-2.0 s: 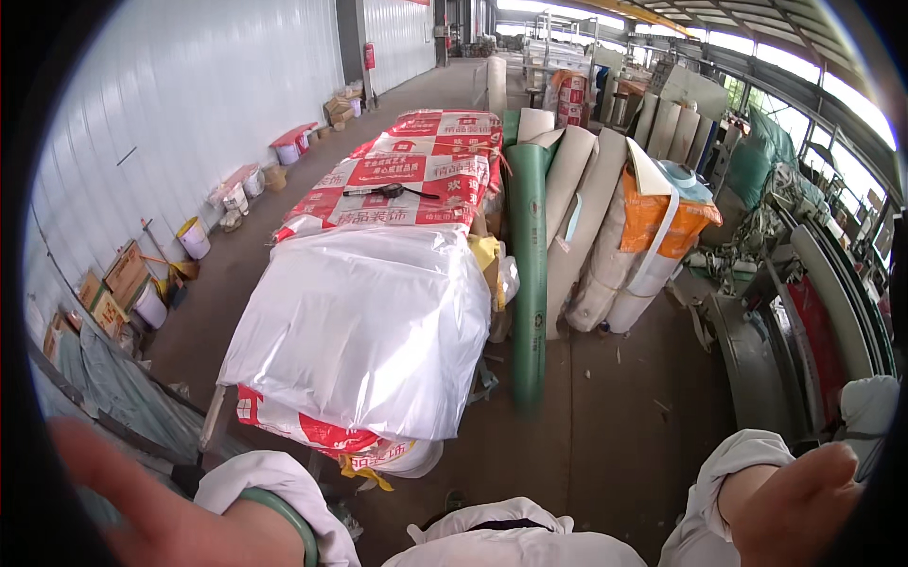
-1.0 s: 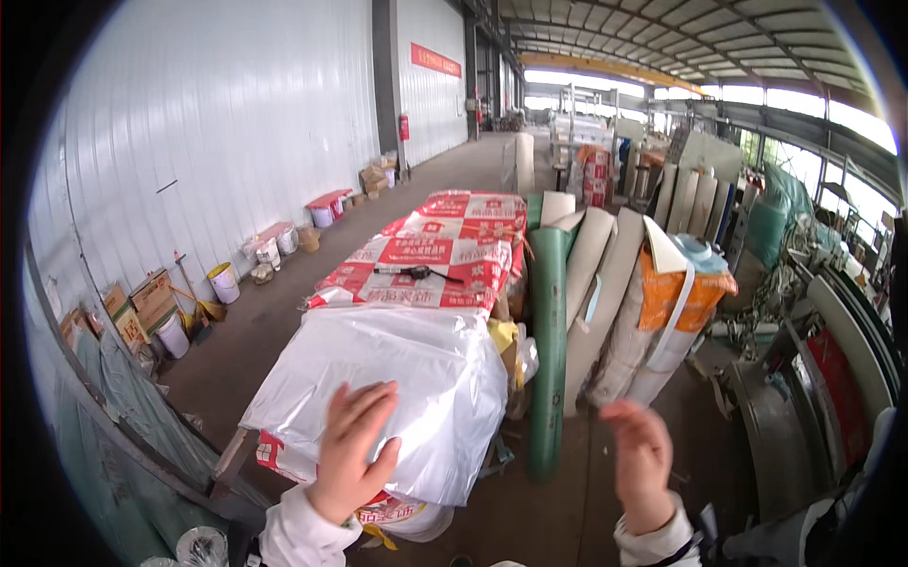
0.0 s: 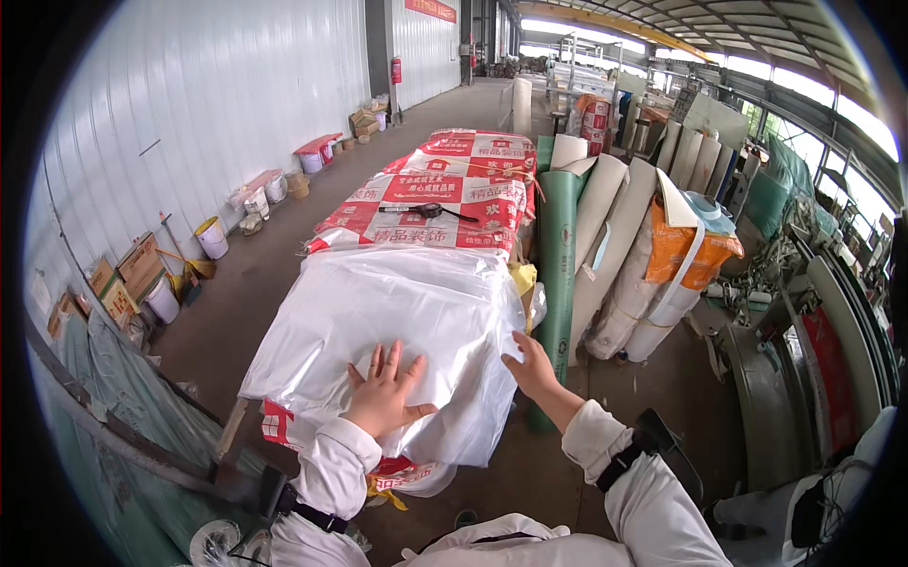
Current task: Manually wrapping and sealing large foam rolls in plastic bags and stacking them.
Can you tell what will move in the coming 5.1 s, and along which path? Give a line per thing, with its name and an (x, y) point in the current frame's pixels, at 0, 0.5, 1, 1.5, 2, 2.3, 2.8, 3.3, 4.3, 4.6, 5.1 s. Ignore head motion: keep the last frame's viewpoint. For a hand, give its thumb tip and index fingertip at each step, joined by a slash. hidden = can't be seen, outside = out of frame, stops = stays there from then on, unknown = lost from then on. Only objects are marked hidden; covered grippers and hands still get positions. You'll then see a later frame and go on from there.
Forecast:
clear plastic bag: (390, 340) (386, 339) (399, 325) (406, 323) (416, 330) (463, 327) (197, 366) (202, 546) (753, 449) (746, 417) (675, 341)
left hand: (432, 408)/(419, 359) (432, 411)/(420, 366) (431, 401)/(416, 364) (409, 367)/(396, 337) (431, 355)/(422, 328) (403, 311)/(389, 279) (149, 447)/(148, 407) (239, 556)/(205, 531) (720, 456)/(724, 450) (718, 397)/(723, 395) (649, 315)/(645, 302)
right hand: (506, 358)/(515, 335) (491, 310)/(491, 307) (482, 288)/(485, 296) (499, 244)/(501, 254) (467, 367)/(463, 368) (540, 300)/(541, 303) (421, 373)/(410, 342) (356, 373)/(349, 349) (798, 465)/(794, 466) (792, 477)/(769, 470) (709, 335)/(707, 337)

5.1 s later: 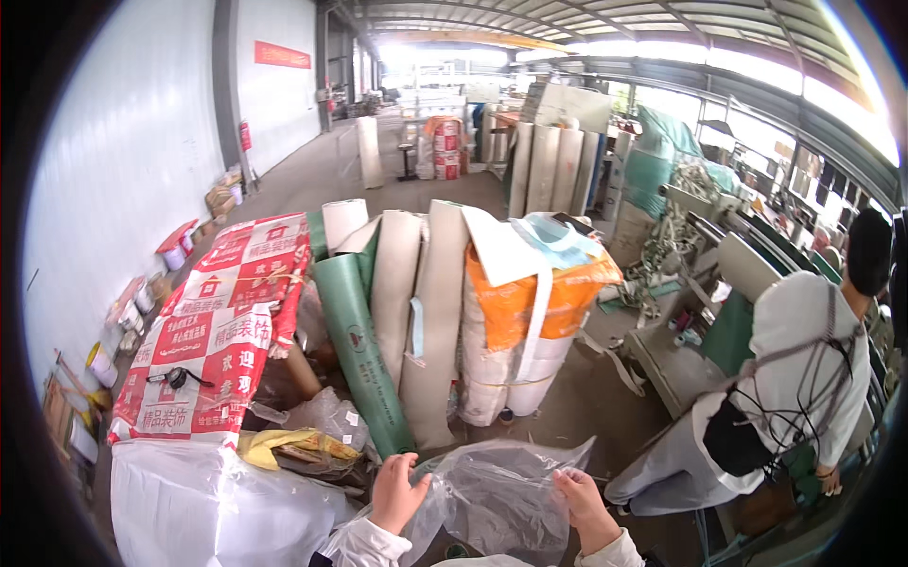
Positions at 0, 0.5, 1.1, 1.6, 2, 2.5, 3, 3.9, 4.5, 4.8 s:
clear plastic bag: (490, 499) (376, 406) (331, 401) (300, 433) (297, 412) (604, 555) outside outside (581, 502) (555, 495)
green foam roll: (363, 361) (363, 361) (355, 339) (369, 360) (443, 522) outside (572, 541) stops
left hand: (435, 478)/(425, 459) (323, 411)/(324, 411) (311, 440)/(317, 440) (279, 447)/(284, 445) (291, 408)/(304, 414) outside outside outside (493, 534)/(502, 529) (475, 545)/(480, 539)
right hand: (548, 479)/(546, 480) (421, 375)/(425, 373) (323, 271)/(323, 254) (341, 304)/(358, 290) outside/(453, 554) outside (606, 560)/(619, 547) outside outside outside

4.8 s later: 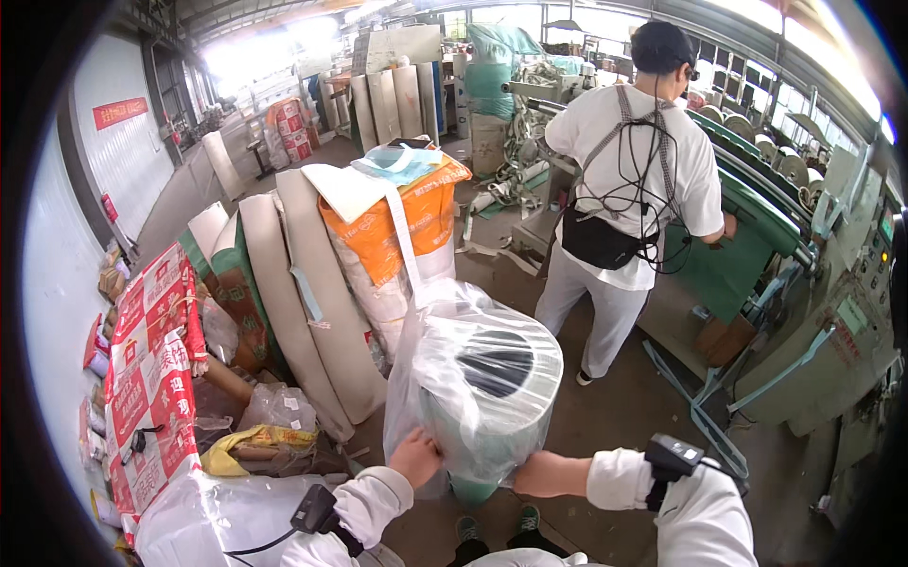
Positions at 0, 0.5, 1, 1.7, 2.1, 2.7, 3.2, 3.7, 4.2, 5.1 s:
clear plastic bag: (475, 383) (534, 496) (447, 424) (524, 495) (551, 500) outside outside (474, 538) (493, 532) outside
green foam roll: (482, 404) (539, 502) (521, 482) outside outside stops
left hand: (431, 461)/(434, 454) (484, 520)/(484, 515) (514, 495)/(515, 503) (497, 467)/(475, 494) outside/(164, 487) outside (550, 554)/(595, 527) (510, 533)/(515, 505) (419, 563)/(424, 553) outside
right hand: (527, 483)/(530, 481) (523, 509)/(526, 507) (473, 409)/(473, 397) (615, 523)/(634, 438) (771, 426)/(757, 406) outside outside outside/(492, 554) (620, 500)/(633, 502) outside

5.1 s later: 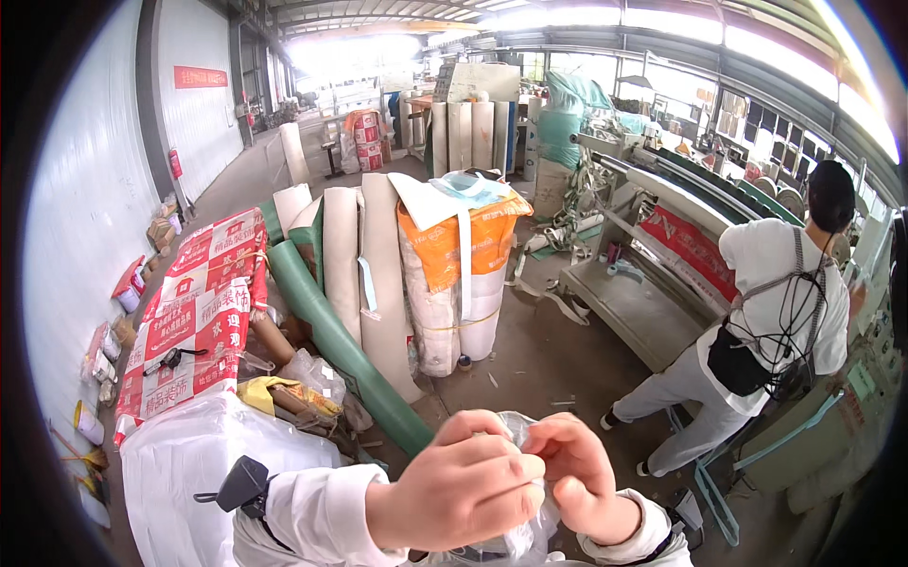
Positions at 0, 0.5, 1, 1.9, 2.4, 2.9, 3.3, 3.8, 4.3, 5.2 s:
clear plastic bag: (511, 524) (526, 478) outside hidden hidden hidden hidden hidden hidden hidden
left hand: (525, 503)/(534, 499) (556, 525)/(545, 527) outside unknown
right hand: (544, 502)/(523, 460) (548, 435)/(563, 439) unknown

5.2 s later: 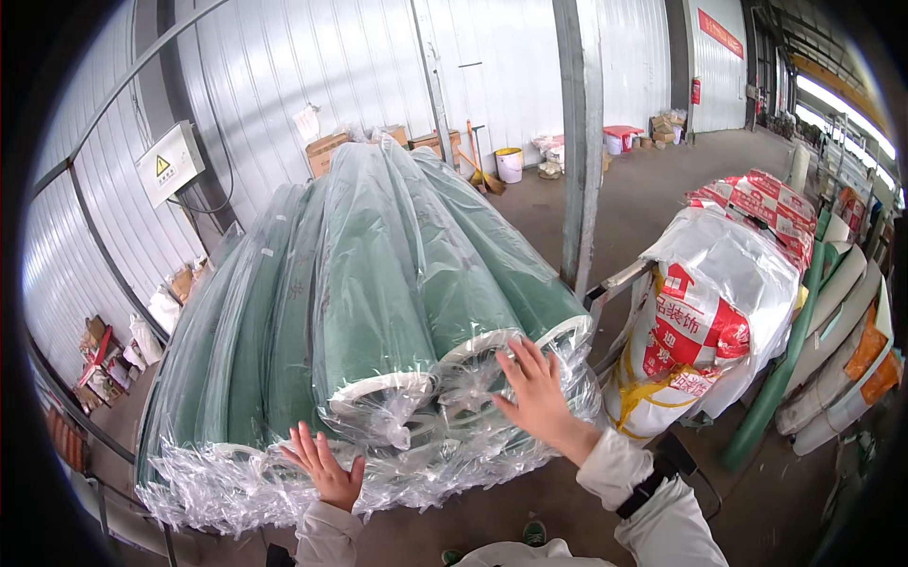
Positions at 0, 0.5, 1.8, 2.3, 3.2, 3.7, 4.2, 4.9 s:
clear plastic bag: hidden hidden hidden hidden hidden (734, 281) (734, 281) (748, 298)
left hand: (362, 452)/(317, 428) (419, 427)/(398, 396) (241, 448)/(215, 425) (185, 461)/(167, 459) (489, 522)/(497, 519) (673, 490)/(682, 485) (779, 356)/(789, 337) (774, 307)/(775, 301)
right hand: (491, 399)/(491, 356) (529, 370)/(532, 341) (275, 437)/(260, 399) (286, 466)/(272, 437) outside/(499, 556) unknown

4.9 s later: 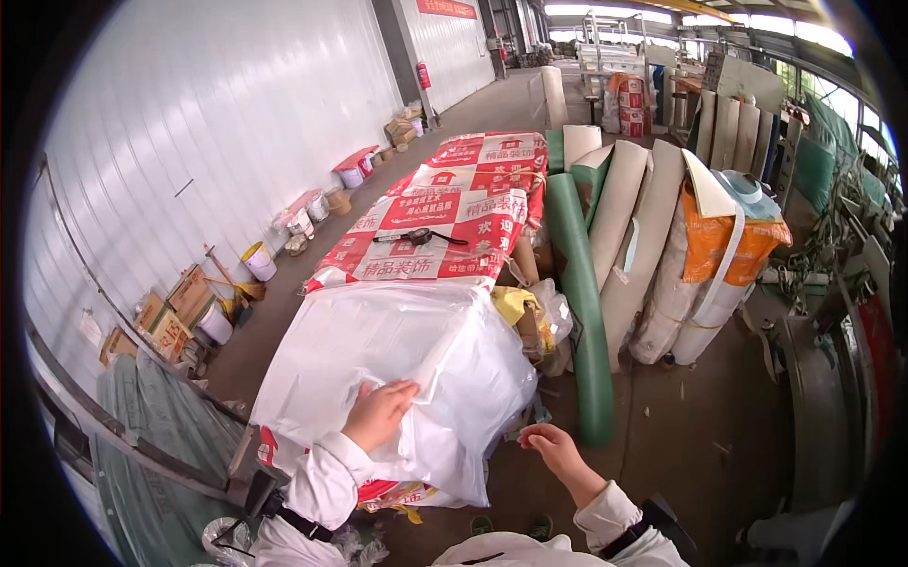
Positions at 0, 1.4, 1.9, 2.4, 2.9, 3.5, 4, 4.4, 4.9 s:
clear plastic bag: (404, 376) (414, 391) (453, 434) (424, 468) (455, 555) outside outside outside outside
left hand: (406, 405)/(412, 388) (314, 375)/(330, 356) (372, 442)/(378, 429) (306, 470)/(315, 460) (364, 562)/(363, 560) outside outside (345, 521)/(345, 512) outside
right hand: (526, 442)/(520, 437) (458, 455)/(455, 457) (640, 412)/(627, 401) (630, 518)/(627, 508) outside unknown

